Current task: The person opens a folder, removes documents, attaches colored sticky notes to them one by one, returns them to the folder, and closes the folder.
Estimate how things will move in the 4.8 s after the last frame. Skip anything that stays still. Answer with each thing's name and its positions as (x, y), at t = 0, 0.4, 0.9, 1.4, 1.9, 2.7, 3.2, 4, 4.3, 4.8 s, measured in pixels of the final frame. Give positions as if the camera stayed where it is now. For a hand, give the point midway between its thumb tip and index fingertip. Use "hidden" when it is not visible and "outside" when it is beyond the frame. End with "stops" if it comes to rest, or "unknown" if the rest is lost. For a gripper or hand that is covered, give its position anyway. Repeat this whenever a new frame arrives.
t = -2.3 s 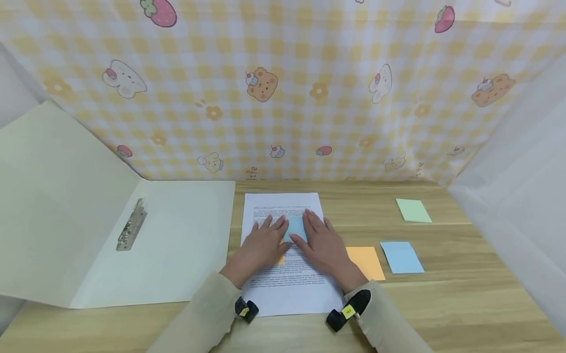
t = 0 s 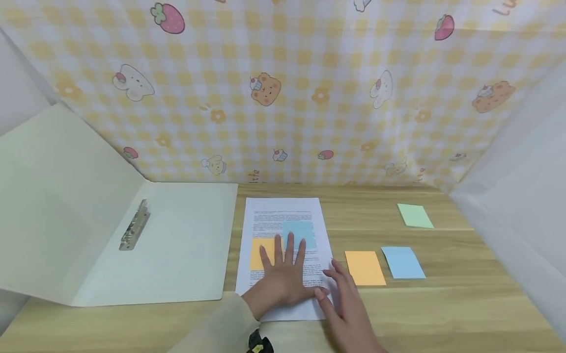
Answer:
white printed page with orange and blue notes: (285, 256) (285, 256) (283, 252) (278, 245) (233, 236) (210, 242) (205, 245) (202, 245) (190, 243) (190, 243)
right hand: (315, 282) (320, 280) (320, 276) (302, 291) (303, 293) (302, 293) (302, 294) (302, 293) (304, 292) (338, 263)

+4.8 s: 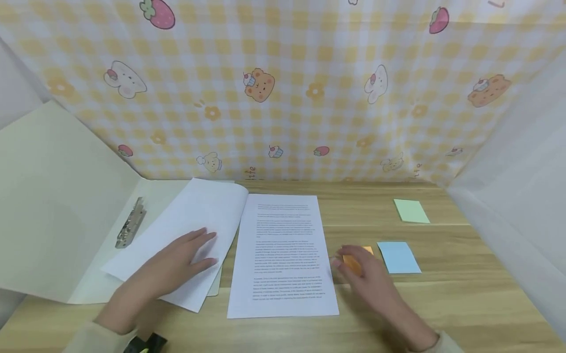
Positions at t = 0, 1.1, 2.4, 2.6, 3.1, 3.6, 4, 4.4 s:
green sticky note pad: (411, 211) (409, 210) (410, 215) (411, 215) (412, 218) (403, 218) (361, 249) (323, 264)
left hand: (211, 249) (269, 259) (270, 259) unknown
right hand: (333, 259) (407, 209) (411, 220) (409, 221) (404, 217) (390, 210) (349, 231) (321, 239)

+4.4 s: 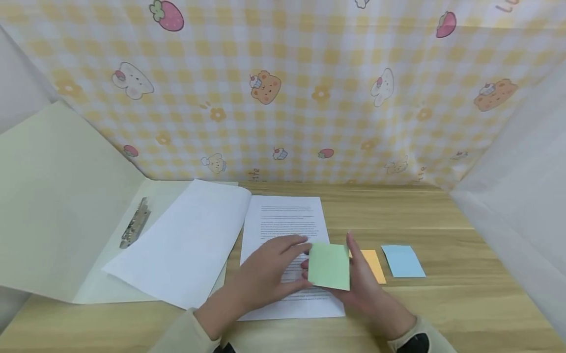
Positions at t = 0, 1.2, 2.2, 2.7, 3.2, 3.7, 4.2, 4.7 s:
green sticky note pad: (329, 267) (311, 282) (310, 280) (309, 287) (309, 287) (308, 286) (309, 283) (319, 275)
single green sticky note: hidden hidden hidden (307, 267) (302, 261) (297, 255) (289, 244) (278, 231)
left hand: (308, 268) (316, 287) (305, 285) (300, 265) (294, 256) (288, 248) (274, 235) (265, 224)
right hand: (326, 241) (310, 246) (311, 247) (298, 267) (289, 280) (289, 278) (289, 279) (301, 267)

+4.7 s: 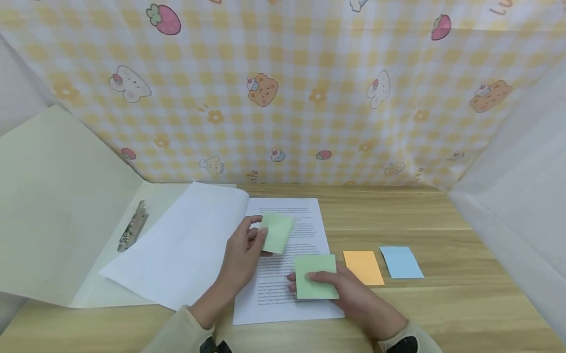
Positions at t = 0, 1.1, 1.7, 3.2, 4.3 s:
green sticky note pad: (317, 277) (425, 246) (437, 253) (436, 259) (436, 259)
left hand: (263, 226) (267, 235) (266, 235) (271, 239) (269, 243)
right hand: (299, 269) (423, 236) (439, 242) (320, 244) (287, 231)

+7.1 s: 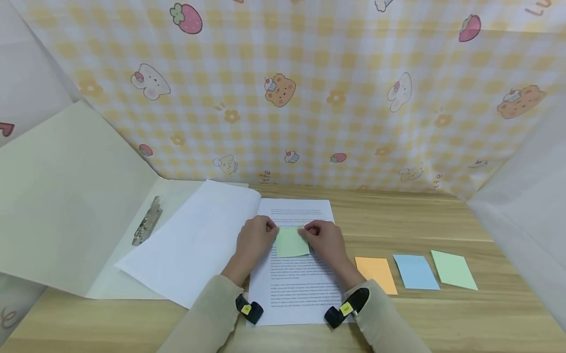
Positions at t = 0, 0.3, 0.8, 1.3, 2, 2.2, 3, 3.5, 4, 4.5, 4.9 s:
left hand: (272, 232) (273, 231) (273, 231) (274, 242) stops
right hand: (298, 233) (298, 234) (298, 235) (298, 235) (296, 229) (281, 232) (270, 243) (292, 240) (294, 247) (308, 292) (309, 297)

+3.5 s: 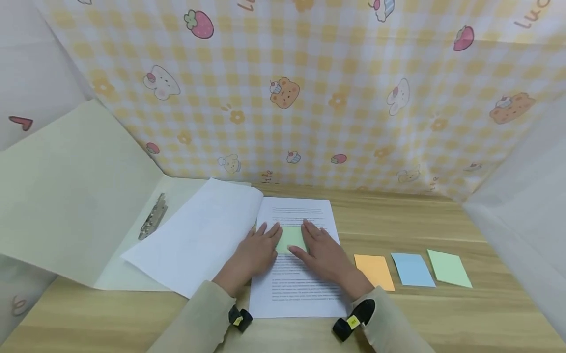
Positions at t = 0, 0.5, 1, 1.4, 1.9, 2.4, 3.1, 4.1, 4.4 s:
left hand: (276, 240) (275, 243) (274, 243) (275, 240) (254, 241) (169, 229) (138, 236) (139, 232) (145, 222)
right hand: (294, 237) (295, 244) (309, 286) stops

